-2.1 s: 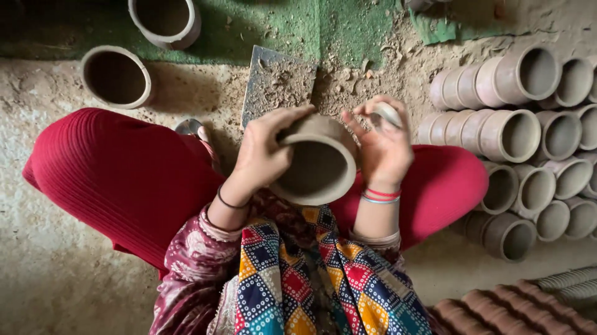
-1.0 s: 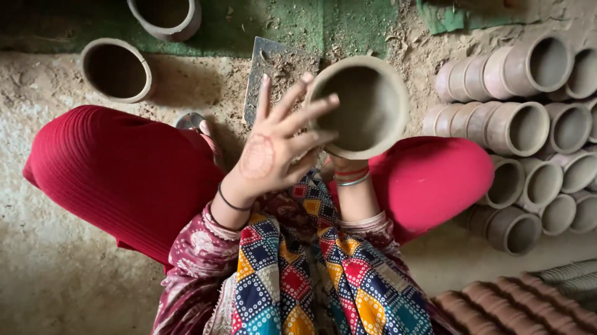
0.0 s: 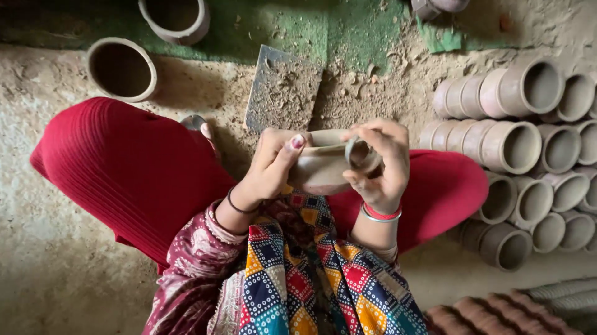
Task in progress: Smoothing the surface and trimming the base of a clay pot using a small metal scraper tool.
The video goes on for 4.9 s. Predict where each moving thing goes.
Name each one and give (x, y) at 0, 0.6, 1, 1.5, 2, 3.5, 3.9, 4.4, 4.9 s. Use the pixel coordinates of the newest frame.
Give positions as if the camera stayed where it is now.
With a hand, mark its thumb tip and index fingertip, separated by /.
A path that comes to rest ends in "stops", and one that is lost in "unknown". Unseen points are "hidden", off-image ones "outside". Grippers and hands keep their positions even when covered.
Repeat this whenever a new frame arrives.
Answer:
wide unfired clay pot: (328, 162) (330, 173) (331, 178) (321, 184) (330, 181) (333, 134) (340, 147) (308, 133) (306, 127)
small metal ring scraper: (360, 154) (362, 159) (356, 165) (342, 176) (365, 170) (374, 106) (370, 115) (343, 157) (330, 155)
left hand: (295, 138)/(298, 156) (324, 161)/(307, 168) (326, 164)/(318, 165) (330, 170)/(319, 167) (316, 163)/(322, 162) (317, 135)/(301, 154) (328, 150)/(324, 132) (312, 135)/(314, 142) (308, 134)/(307, 151)
right hand: (356, 173)/(374, 127) (355, 180)/(356, 147) (343, 186)/(341, 155) (327, 189)/(330, 162) (361, 188)/(361, 154) (380, 127)/(380, 95) (370, 127)/(354, 113) (330, 169)/(366, 124) (305, 159)/(340, 127)

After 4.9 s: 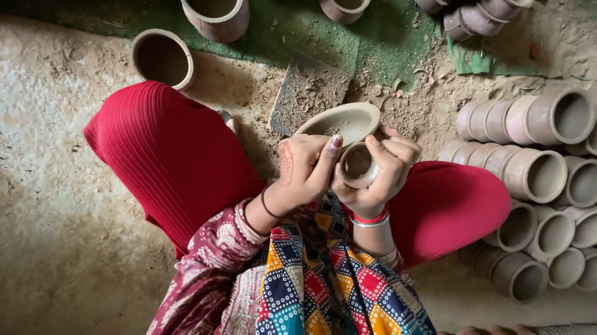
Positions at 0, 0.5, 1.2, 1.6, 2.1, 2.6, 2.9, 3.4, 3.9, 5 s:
wide unfired clay pot: (338, 135) (335, 135) (353, 137) (381, 154) (353, 135) (340, 133) (350, 134) (338, 121) (348, 121) (332, 114)
small metal ring scraper: (359, 165) (370, 186) (420, 176) (445, 172) (365, 162) (376, 181) (361, 167) (370, 161) (345, 152) (386, 119)
left hand: (338, 142)/(335, 158) (306, 112)/(308, 145) (312, 117)/(327, 135) (371, 166)/(358, 169) (342, 158)/(347, 143) (317, 121)/(327, 134) (311, 120)/(319, 141) (287, 100)/(309, 106) (303, 104)/(321, 125) (277, 91)/(309, 82)
right hand: (335, 166)/(372, 138) (346, 187)/(377, 159) (401, 153)/(392, 135) (442, 170)/(457, 143) (346, 163)/(372, 134) (350, 183)/(379, 152) (342, 187)/(364, 146) (338, 184)/(392, 143) (317, 171)/(356, 130) (354, 141)/(395, 102)

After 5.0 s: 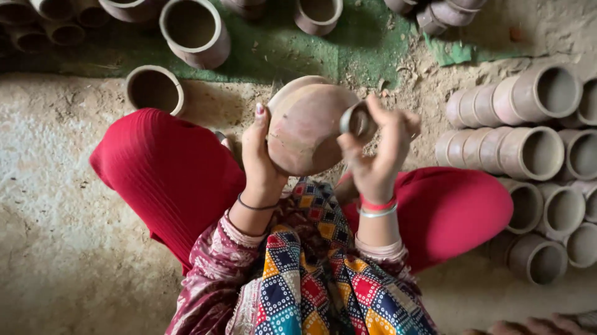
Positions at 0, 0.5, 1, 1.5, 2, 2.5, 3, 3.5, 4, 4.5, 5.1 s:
wide unfired clay pot: (312, 126) (302, 125) (301, 122) (304, 110) (307, 110) (312, 130) (275, 109) (338, 155) (347, 177) (391, 189) (342, 162)
small metal ring scraper: (357, 123) (331, 155) (317, 162) (298, 165) (296, 168) (369, 121) (320, 170) (392, 128) (414, 141) (401, 130) (420, 145)
left hand: (257, 110)/(288, 99) (245, 112)/(271, 100) (247, 115)/(272, 102) (249, 114)/(277, 99) (253, 116)/(283, 106) (258, 121)/(284, 111) (240, 119)/(267, 102) (278, 138)/(299, 139) (327, 170)/(314, 176) (343, 190)/(349, 178) (333, 192)/(302, 182)
right hand: (331, 146)/(364, 107) (310, 173)/(341, 133) (298, 179)/(339, 138) (279, 178)/(316, 148) (281, 184)/(311, 147) (374, 125)/(384, 93) (306, 182)/(334, 142) (416, 141)/(378, 120) (447, 155)/(399, 125) (415, 140)/(397, 120) (440, 153)/(411, 130)

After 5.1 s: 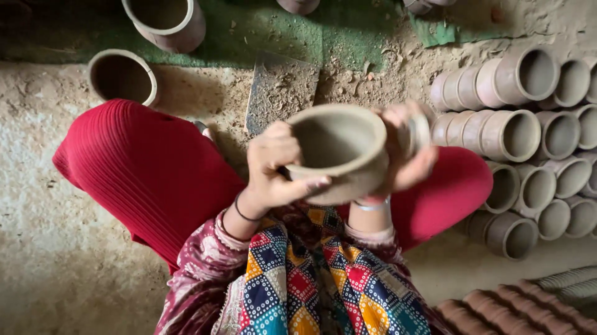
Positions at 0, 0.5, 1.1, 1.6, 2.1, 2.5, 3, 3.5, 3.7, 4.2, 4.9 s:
wide unfired clay pot: (336, 154) (323, 147) (329, 151) (327, 146) (321, 142) (318, 132) (319, 131) (317, 131) (303, 123) (269, 102) (284, 96)
small metal ring scraper: (416, 133) (365, 200) (374, 182) (342, 177) (364, 183) (432, 140) (443, 138) (419, 134) (382, 137) (331, 130) (335, 132)
left hand: (328, 186)/(294, 176) (306, 157)/(280, 164) (302, 152)/(278, 165) (303, 143)/(290, 166) (300, 139)/(288, 161) (292, 129)/(284, 153) (289, 125)/(283, 151) (290, 125)/(285, 148) (310, 126)/(292, 111) (320, 132)/(311, 115) (319, 143)/(319, 135)
right hand: (436, 142)/(407, 117) (341, 205)/(367, 169) (359, 202)/(383, 159) (315, 192)/(353, 148) (338, 180)/(355, 150) (464, 169)/(427, 133) (480, 150)/(439, 131) (460, 140)/(404, 159) (427, 127)/(385, 111) (356, 134)/(328, 108) (336, 125)/(323, 148)

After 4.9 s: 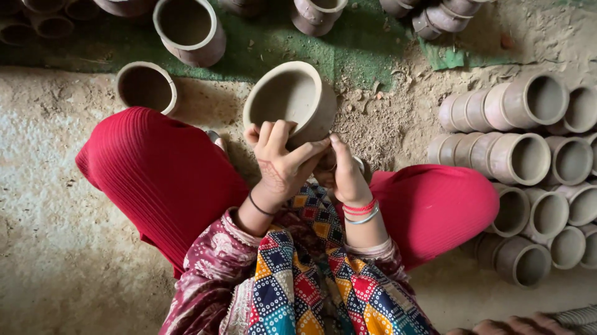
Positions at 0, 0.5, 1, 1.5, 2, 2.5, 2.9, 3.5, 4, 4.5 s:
wide unfired clay pot: (290, 105) (297, 107) (309, 110) (323, 114) (322, 139) (317, 148) (313, 145) (312, 145) (307, 139) (311, 129)
small metal ring scraper: (338, 140) (341, 142) (332, 145) (355, 132) (377, 119) (369, 176) (357, 174) (356, 176) (340, 176) (380, 123)
left hand: (322, 150)/(322, 142) (320, 144)/(320, 136) (327, 154)/(323, 146) (322, 165)/(336, 151) (316, 148)/(302, 156) (302, 153)/(286, 167) (309, 158)/(292, 168) (299, 162)/(292, 165) (292, 178)/(297, 156) (298, 143)/(301, 134)
right hand: (339, 136)/(326, 157) (357, 136)/(330, 131) (342, 148)/(332, 136) (318, 151)/(317, 116) (364, 126)/(361, 114) (359, 191)/(364, 151) (342, 188)/(355, 150) (336, 192)/(346, 154) (321, 190)/(332, 155) (380, 136)/(373, 108)

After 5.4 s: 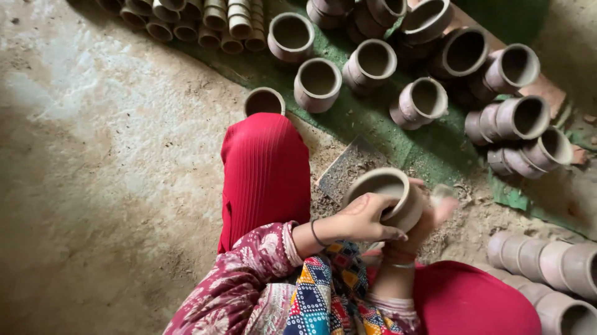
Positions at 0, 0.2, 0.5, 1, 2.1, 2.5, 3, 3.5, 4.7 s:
wide unfired clay pot: (384, 200) (393, 207) (400, 200) (395, 201) (400, 199) (403, 209) (409, 229) (391, 205) (471, 237)
small metal ring scraper: (441, 196) (440, 194) (438, 190) (468, 215) (425, 230) (447, 242) (448, 205) (430, 225) (386, 212)
left hand: (403, 239)/(406, 209) (397, 249)/(417, 211) (411, 233)/(408, 223) (409, 216)/(393, 215) (403, 209)/(377, 214) (399, 220)/(370, 218) (395, 226)/(364, 220) (403, 236)/(387, 227) (394, 197)/(398, 202)
right hand: (465, 222)/(454, 193) (459, 207)/(440, 177) (458, 203)/(429, 174) (474, 235)/(470, 202) (430, 245)/(431, 219) (441, 251)/(439, 224) (465, 213)/(446, 195) (432, 228)/(439, 212) (509, 289)/(498, 279)

